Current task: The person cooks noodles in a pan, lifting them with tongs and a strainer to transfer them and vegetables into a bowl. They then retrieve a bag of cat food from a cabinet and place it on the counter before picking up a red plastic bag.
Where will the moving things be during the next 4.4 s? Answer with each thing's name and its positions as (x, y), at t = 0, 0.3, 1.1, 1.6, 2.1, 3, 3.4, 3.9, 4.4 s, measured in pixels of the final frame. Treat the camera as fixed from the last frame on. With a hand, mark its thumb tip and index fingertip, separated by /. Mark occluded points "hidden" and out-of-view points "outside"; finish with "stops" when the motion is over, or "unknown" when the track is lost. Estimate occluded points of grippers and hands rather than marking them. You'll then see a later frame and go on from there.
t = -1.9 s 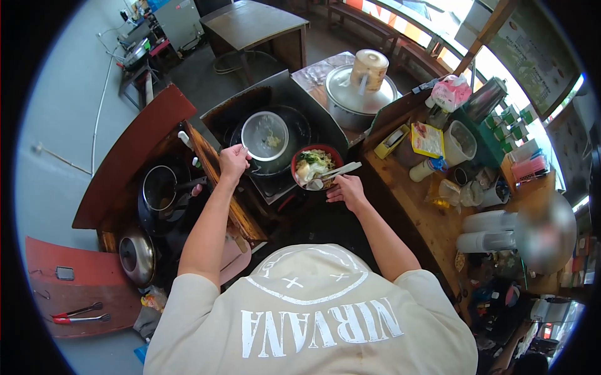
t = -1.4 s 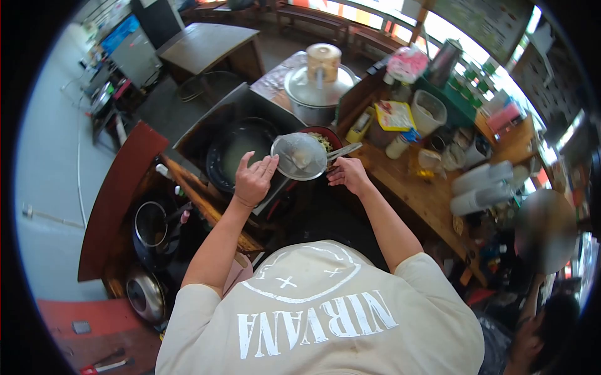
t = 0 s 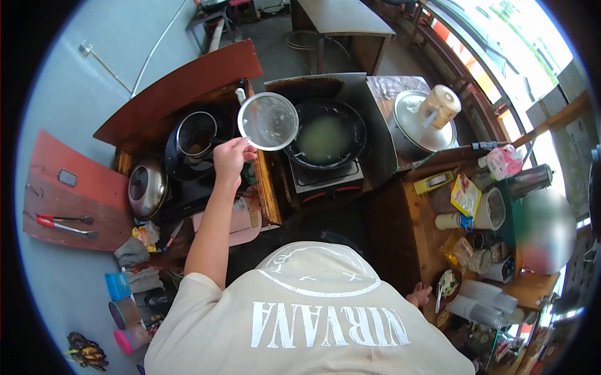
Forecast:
round metal mesh strainer: (269, 121) (316, 139) (309, 155) (191, 107) (85, 223) (55, 192) (57, 197) (60, 199) hidden
left hand: (246, 137)/(253, 140) (300, 135)/(303, 141) (290, 160)/(297, 152) (179, 133)/(178, 133) (73, 215)/(74, 215) (36, 189)/(36, 188) (38, 192)/(38, 191) (39, 188)/(39, 190) (55, 150)/(55, 143)
right hand: (430, 285)/(428, 284) (393, 277)/(395, 273) (381, 267)/(379, 268) (352, 252)/(354, 255) (342, 246)/(342, 251) (320, 265)/(319, 265) (319, 270)/(318, 269) (325, 286)/(327, 285) (325, 296)/(324, 297)

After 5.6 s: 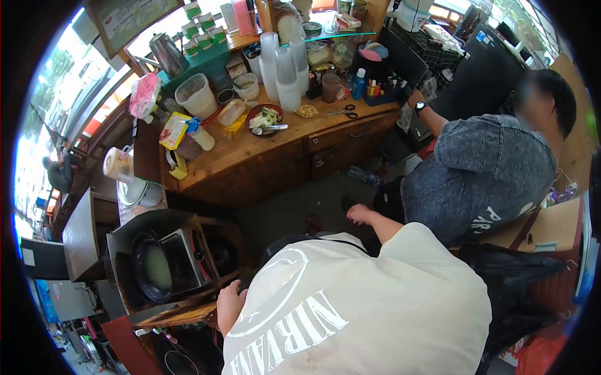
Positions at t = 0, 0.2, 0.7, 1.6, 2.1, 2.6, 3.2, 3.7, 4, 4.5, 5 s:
large wooden cabinet door: (254, 178) (254, 178) (254, 178) (254, 178) (254, 178) (248, 182) (247, 222) (233, 221) (228, 231) (220, 224) (218, 227)
red plastic bag: hidden hidden hidden hidden hidden hidden hidden (278, 181) (278, 181) (268, 172) (246, 175)
left hand: (247, 292)/(239, 283) (256, 272)/(249, 263) (258, 264)/(252, 257) (256, 300)/(251, 299) (257, 297)/(253, 296) (259, 289)/(254, 287) (263, 255)/(260, 238) (270, 245)/(269, 243) (259, 264)/(258, 255) (243, 266)/(241, 260) (241, 266)/(239, 261)
right hand: (348, 218)/(348, 219) (352, 194)/(352, 196) (329, 175)/(330, 171) (311, 172)/(312, 165) (310, 164)/(313, 164) (303, 186)/(305, 188) (310, 243)/(312, 234) (294, 191)/(313, 183) (284, 201)/(295, 191) (300, 188)/(300, 180) (278, 157)/(277, 158)

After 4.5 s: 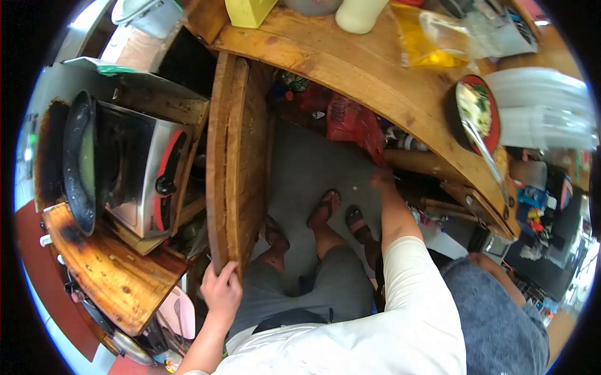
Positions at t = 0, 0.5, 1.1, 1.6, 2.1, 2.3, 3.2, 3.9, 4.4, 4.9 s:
large wooden cabinet door: (239, 159) (233, 155) (232, 159) (230, 159) (216, 181) (181, 230) outside stops
red plastic bag: (355, 124) (346, 119) (331, 123) (346, 128) (346, 176) (354, 257) outside outside outside hidden
left hand: (230, 274)/(234, 265) (227, 269)/(229, 262) (225, 269)/(228, 261) (229, 271)/(230, 263) (228, 281)/(223, 272) (245, 305)/(240, 294) outside (338, 367)/(338, 363) (306, 355)/(311, 348) unknown
right hand: (369, 180)/(375, 168) (421, 161)/(411, 152) (469, 131)/(445, 117) (364, 147)/(363, 148) (361, 169)/(367, 162) (377, 224)/(386, 222) unknown

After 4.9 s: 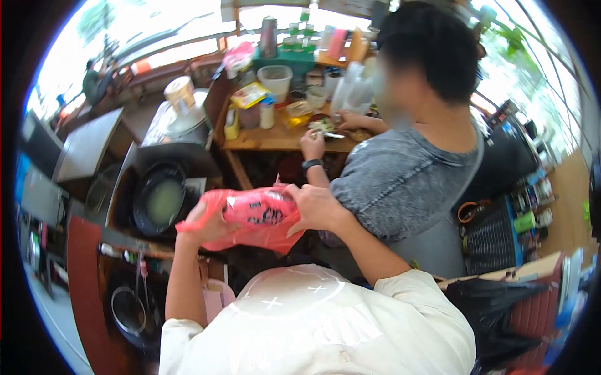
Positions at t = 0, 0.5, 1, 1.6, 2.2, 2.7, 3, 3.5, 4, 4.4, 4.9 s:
large wooden cabinet door: (239, 171) (239, 171) (239, 171) (239, 171) (239, 171) (263, 187) (277, 177) (276, 161) (273, 175) (256, 207) (254, 231)
red plastic bag: (242, 221) (237, 245) (237, 262) (257, 262) (246, 238) (264, 231) (275, 226) (304, 186) (314, 205) (279, 257) (247, 266)
pink cat food bag: (261, 210) (231, 207) (269, 218) (291, 193) (306, 204) (319, 231) (310, 231) (353, 210) (363, 198) (315, 211) (292, 217)
left hand: (242, 229)/(240, 204) (211, 220)/(208, 203) (218, 239)/(203, 211) (233, 272)/(225, 272) (236, 234)/(234, 220) (296, 213)/(294, 212) (293, 212)/(294, 211) (316, 171)/(321, 158) (316, 194)/(317, 187) (277, 244)/(279, 236) (260, 254)/(262, 246)
right hand: (290, 233)/(289, 199) (277, 211)/(261, 212) (284, 238)/(280, 232) (310, 207)/(301, 203) (312, 212)/(294, 213) (328, 238)/(316, 232) (325, 235)/(316, 229) (367, 217)/(359, 213) (373, 200)/(366, 201) (319, 205)/(318, 208) (289, 212)/(288, 217)

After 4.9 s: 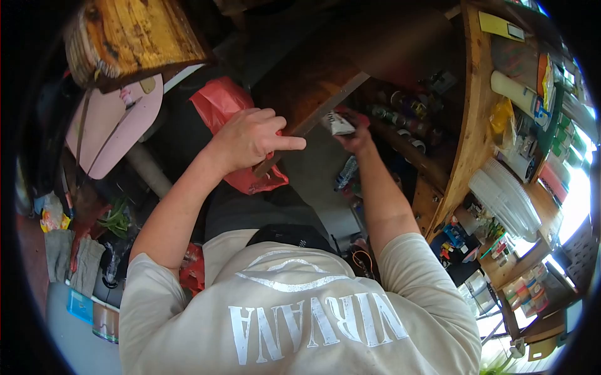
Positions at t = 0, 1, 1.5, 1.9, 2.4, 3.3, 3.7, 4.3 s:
large wooden cabinet door: (315, 89) (411, 97) (420, 90) stops
red plastic bag: (230, 127) (369, 197) (401, 222) (327, 266) (276, 192) hidden hidden (153, 239)
left hand: (275, 142)/(297, 144) (380, 215)/(408, 204) (379, 246)/(397, 239) (228, 268)/(229, 257) (95, 181)/(70, 162) unknown
right hand: (352, 115)/(341, 112) (371, 237)/(362, 226) (413, 212)/(421, 211) (421, 242)/(433, 238) (354, 216)/(362, 214) (297, 188)/(313, 186) (305, 165)/(313, 164) (186, 245)/(179, 245)

